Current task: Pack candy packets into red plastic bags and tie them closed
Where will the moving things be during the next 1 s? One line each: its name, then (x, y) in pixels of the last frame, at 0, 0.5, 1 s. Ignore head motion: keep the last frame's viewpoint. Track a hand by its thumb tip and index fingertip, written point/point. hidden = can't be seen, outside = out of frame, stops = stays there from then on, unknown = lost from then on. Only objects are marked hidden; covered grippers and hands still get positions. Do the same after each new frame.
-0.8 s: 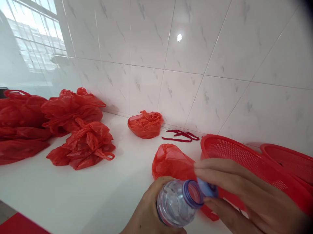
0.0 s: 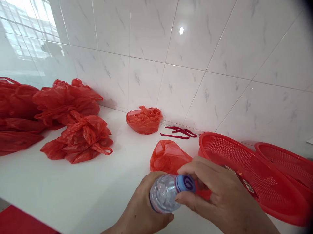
clear plastic water bottle: (166, 193) (161, 206) (155, 201)
blue bottle cap: (186, 183) (178, 199) (172, 196)
left hand: (165, 215)/(167, 179) outside/(170, 198) (165, 226)/(167, 187)
right hand: (178, 192)/(182, 183) (174, 211)/(173, 194) (166, 206)/(163, 189)

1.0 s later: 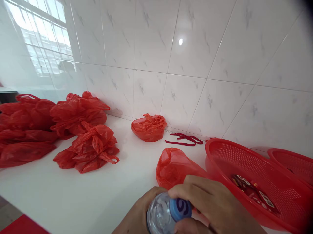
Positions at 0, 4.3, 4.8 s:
clear plastic water bottle: (164, 214) (129, 116) (129, 116)
blue bottle cap: (180, 208) (129, 108) (129, 108)
left hand: outside/(175, 198) (137, 142)/(134, 140) (170, 166)/(168, 147)

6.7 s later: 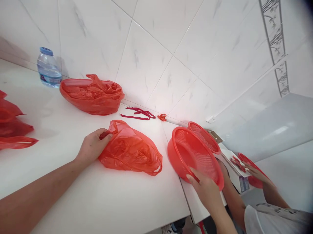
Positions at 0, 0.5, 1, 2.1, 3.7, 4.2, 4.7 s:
red plastic bag: (131, 151) (132, 143) (132, 144) (133, 148) (133, 147) (134, 147) (125, 150)
handful of red and white candy packets: hidden hidden hidden hidden hidden (199, 146) (128, 142)
right hand: (190, 174)/(188, 170) (188, 159)/(186, 163) (186, 154)/(184, 162) (180, 148)/(178, 143) unknown

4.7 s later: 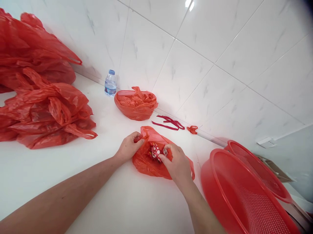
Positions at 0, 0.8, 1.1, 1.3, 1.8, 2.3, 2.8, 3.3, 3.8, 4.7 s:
red plastic bag: (154, 157) (160, 155) (171, 148) (178, 141) (168, 147) (176, 157) (165, 152) (163, 158) stops
handful of red and white candy packets: (159, 151) (164, 149) (169, 147) hidden hidden hidden hidden hidden hidden hidden
left hand: (145, 140)/(145, 140) (145, 136)/(144, 141) (153, 118)/(149, 126) (161, 101)/(155, 112) (132, 142)/(136, 122) (168, 134)/(167, 136) (158, 128)/(158, 129) (164, 139)/(161, 137) (166, 141)/(169, 142) (166, 144)/(164, 144)
right hand: (165, 155)/(166, 152) (184, 158)/(181, 162) (205, 145)/(202, 140) (234, 138)/(231, 133) (197, 161)/(196, 142) (202, 138)/(192, 137) (186, 133)/(170, 135) (168, 136)/(165, 142) (172, 138)/(170, 146) (166, 144)/(165, 142)

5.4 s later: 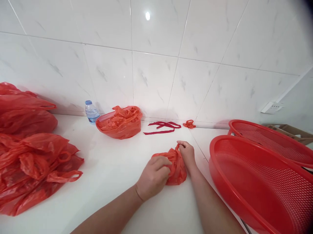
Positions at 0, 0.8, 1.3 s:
red plastic bag: (174, 167) (181, 173) hidden
left hand: (165, 171)/(170, 177) (182, 191)/(179, 163) unknown
right hand: (180, 146)/(177, 142) (177, 145)/(176, 146) (171, 149)/(169, 147)

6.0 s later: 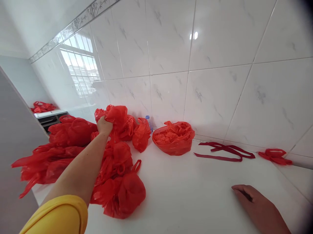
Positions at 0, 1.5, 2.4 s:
crumpled red plastic bag: (113, 117) (214, 144) (239, 170)
left hand: (114, 120)/(110, 118) (207, 160)/(206, 152) (233, 198)/(235, 186)
right hand: (237, 190)/(234, 190) (253, 190)/(246, 186) (276, 204)/(268, 198)

